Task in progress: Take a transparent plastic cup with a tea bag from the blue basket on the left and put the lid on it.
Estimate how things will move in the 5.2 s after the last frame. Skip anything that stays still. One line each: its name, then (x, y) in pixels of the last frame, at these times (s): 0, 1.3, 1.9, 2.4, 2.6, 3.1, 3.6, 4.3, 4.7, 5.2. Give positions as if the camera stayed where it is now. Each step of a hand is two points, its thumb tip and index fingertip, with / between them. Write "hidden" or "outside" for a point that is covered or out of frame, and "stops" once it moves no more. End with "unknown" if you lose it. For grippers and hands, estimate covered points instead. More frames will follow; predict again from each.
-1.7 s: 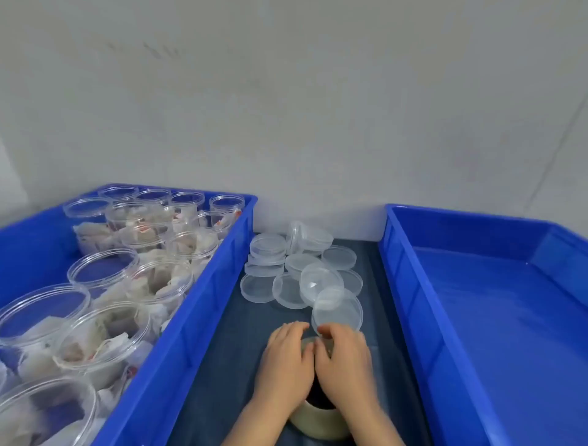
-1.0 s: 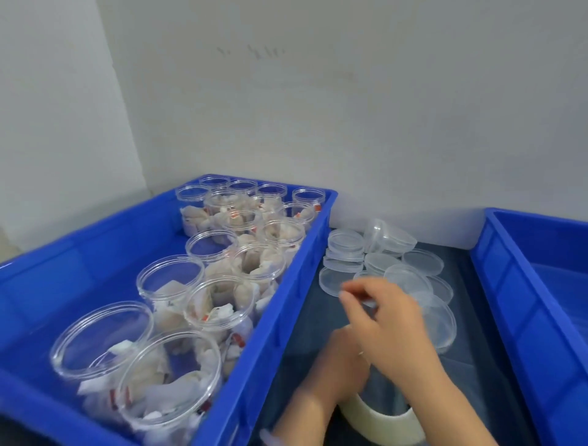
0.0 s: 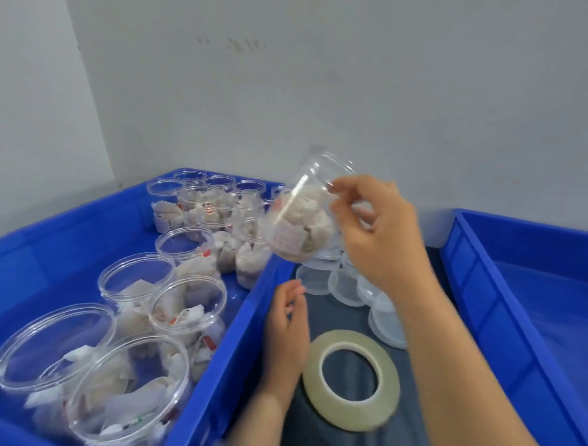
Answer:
transparent plastic cup with tea bags: (306, 210) (351, 330) (349, 329) (354, 343) (352, 350) (370, 344) (364, 357) (354, 334) stops
translucent round plastic lid: (390, 320) (401, 301) (405, 302) (361, 292) (355, 295) (373, 292) (366, 290) (356, 285) (363, 292) (362, 290)
left hand: (306, 295)/(311, 283) (329, 288)/(342, 282) (329, 290)/(343, 282) (323, 277)/(353, 278) (317, 277)/(357, 284) (333, 279)/(373, 300) (354, 299)/(361, 294) (317, 274)/(350, 278) (316, 282)/(351, 294) (325, 275)/(355, 284)
right hand: (331, 201)/(318, 185) (379, 327)/(418, 272) (399, 330)/(422, 293) (335, 302)/(344, 273) (332, 306)/(334, 281) (352, 312)/(353, 297) (331, 299)/(354, 270) (327, 315)/(359, 260) (342, 322)/(362, 267) (330, 323)/(368, 259)

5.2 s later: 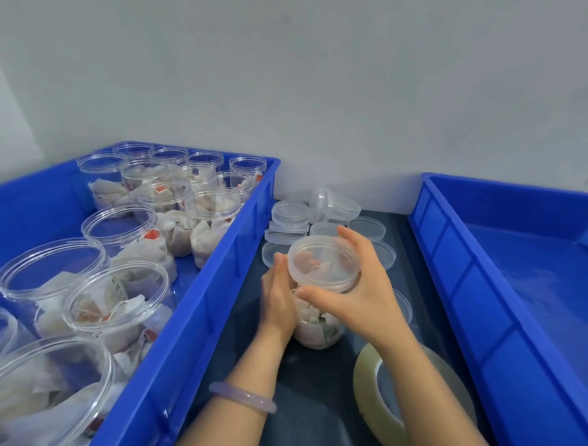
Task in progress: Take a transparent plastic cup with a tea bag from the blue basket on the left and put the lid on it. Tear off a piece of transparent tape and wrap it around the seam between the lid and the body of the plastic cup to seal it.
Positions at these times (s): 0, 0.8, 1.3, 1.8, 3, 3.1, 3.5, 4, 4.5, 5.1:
transparent plastic cup with tea bags: (319, 313) (320, 302) (321, 310) (318, 331) (319, 311) (320, 310) (326, 312) (321, 322) (339, 331) (327, 294)
translucent round plastic lid: (323, 261) (324, 258) (324, 259) (332, 252) (337, 264) (338, 260) (340, 258) (337, 264) (340, 264) (323, 262)
roll of transparent tape: (402, 394) (402, 394) (402, 394) (402, 394) (402, 394) (402, 394) (402, 394) (402, 394) (402, 394) (413, 349)
left hand: (284, 248)/(319, 255) (331, 295)/(309, 217) (367, 287)/(292, 217) (374, 264)/(323, 216) (339, 295)/(361, 239) (368, 287)/(348, 234) (375, 270)/(325, 246) (364, 279)/(340, 245) (374, 282)/(327, 235) (348, 285)/(336, 245)
right hand: (289, 300)/(330, 226) (300, 317)/(325, 262) (295, 307)/(320, 255) (298, 301)/(311, 270) (298, 319)/(329, 264) (293, 315)/(323, 261) (297, 317)/(321, 266) (299, 321)/(317, 265) (312, 318)/(340, 260) (447, 328)/(423, 298)

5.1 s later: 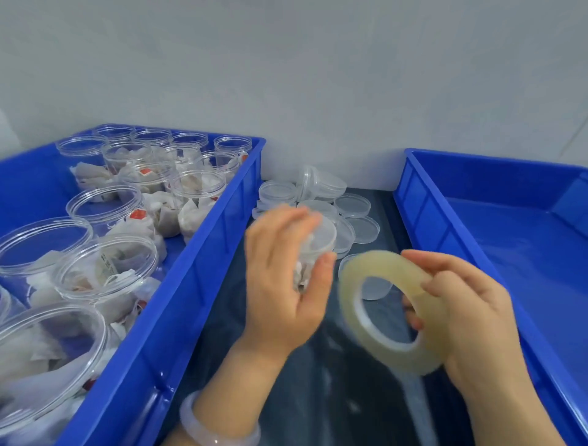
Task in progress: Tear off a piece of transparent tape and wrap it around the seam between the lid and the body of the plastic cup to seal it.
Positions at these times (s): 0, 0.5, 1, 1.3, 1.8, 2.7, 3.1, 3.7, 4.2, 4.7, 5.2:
roll of transparent tape: (394, 311) (366, 291) (368, 304) (374, 297) (374, 299) (374, 299) (370, 304) (371, 302) (373, 309) stops
left hand: (327, 247)/(315, 210) (386, 300)/(375, 250) (352, 286)/(349, 257) (344, 281)/(344, 256) (344, 286)/(344, 258) (346, 285)/(347, 265) (354, 298)/(349, 263) (347, 298)/(347, 274) (336, 284)/(344, 282) (348, 295)/(353, 282) (340, 287)/(343, 289)
right hand: (417, 282)/(397, 257) (376, 294)/(353, 254) (365, 310)/(353, 263) (358, 309)/(358, 257) (357, 309)/(359, 261) (361, 311)/(365, 266) (365, 312)/(365, 267) (353, 318)/(366, 272) (352, 320)/(360, 279) (357, 314)/(365, 279) (352, 318)/(359, 282)

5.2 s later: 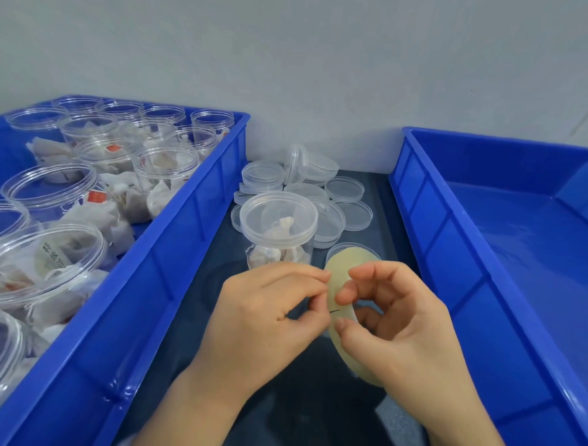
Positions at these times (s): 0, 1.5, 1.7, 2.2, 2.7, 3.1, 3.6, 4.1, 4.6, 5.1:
roll of transparent tape: (360, 315) (362, 319) (354, 324) (357, 329) (358, 327) (355, 327) (357, 327) (352, 325) (358, 329) (354, 332)
left hand: (320, 286)/(325, 288) (339, 298)/(341, 273) (328, 299)/(329, 295) (335, 316)/(338, 309) (328, 307)/(321, 314) (329, 308)/(321, 314) (331, 306)/(338, 292) (331, 309)/(321, 317) (338, 313)/(339, 291) (327, 306)/(338, 298)
right hand: (332, 324)/(341, 282) (346, 318)/(345, 280) (328, 317)/(333, 301) (331, 322)/(328, 318) (333, 318)/(328, 302) (327, 320)/(322, 311) (338, 320)/(331, 311) (329, 324)/(318, 307) (332, 324)/(333, 316) (347, 334)/(330, 320)

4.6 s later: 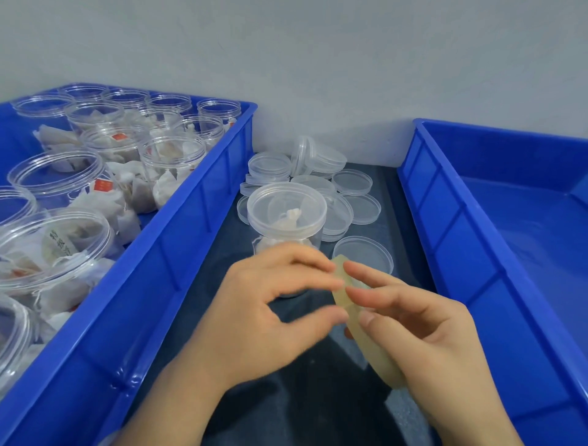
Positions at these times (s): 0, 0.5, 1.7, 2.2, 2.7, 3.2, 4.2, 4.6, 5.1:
roll of transparent tape: (368, 322) (365, 325) (360, 318) (359, 318) (365, 323) (363, 322) (362, 323) (361, 323) (363, 345)
left hand: (348, 305)/(349, 284) (337, 299)/(348, 290) (335, 301)/(334, 307) (341, 301)/(331, 308) (351, 307)/(355, 276) (334, 303)/(348, 291) (332, 301)/(337, 305) (336, 307)/(329, 312) (372, 291)/(379, 243)
right hand: (341, 317)/(342, 309) (358, 327)/(340, 312) (335, 319)/(328, 302) (335, 323)/(323, 306) (362, 325)/(348, 303) (337, 323)/(334, 307) (335, 318)/(335, 304) (336, 323)/(331, 305) (396, 335)/(373, 301)

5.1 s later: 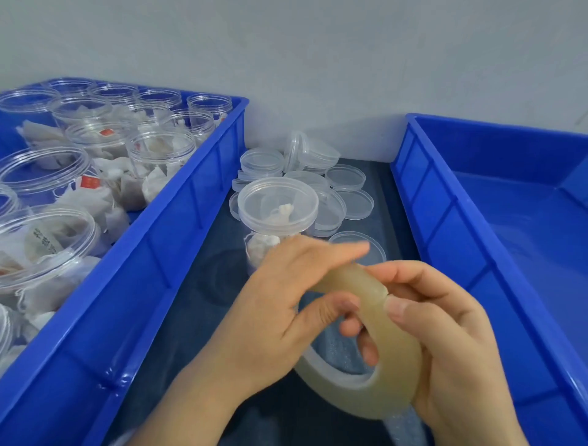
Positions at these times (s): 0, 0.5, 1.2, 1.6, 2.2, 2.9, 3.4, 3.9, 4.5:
roll of transparent tape: (354, 338) (267, 394) (243, 421) (238, 426) (241, 427) (238, 433) (237, 431) (303, 335) (320, 305)
left hand: (362, 284)/(370, 236) (311, 319)/(318, 314) (298, 335)/(305, 340) (301, 330)/(307, 336) (300, 339)/(299, 348) (298, 340)/(301, 353) (299, 344)/(292, 349) (287, 243)/(303, 248) (310, 283)/(321, 258)
right hand: (387, 327)/(364, 294) (328, 321)/(314, 315) (328, 348)/(308, 341) (321, 351)/(309, 336) (314, 356)/(318, 364) (315, 367)/(306, 358) (318, 367)/(324, 368) (366, 268)/(306, 263) (311, 304)/(299, 282)

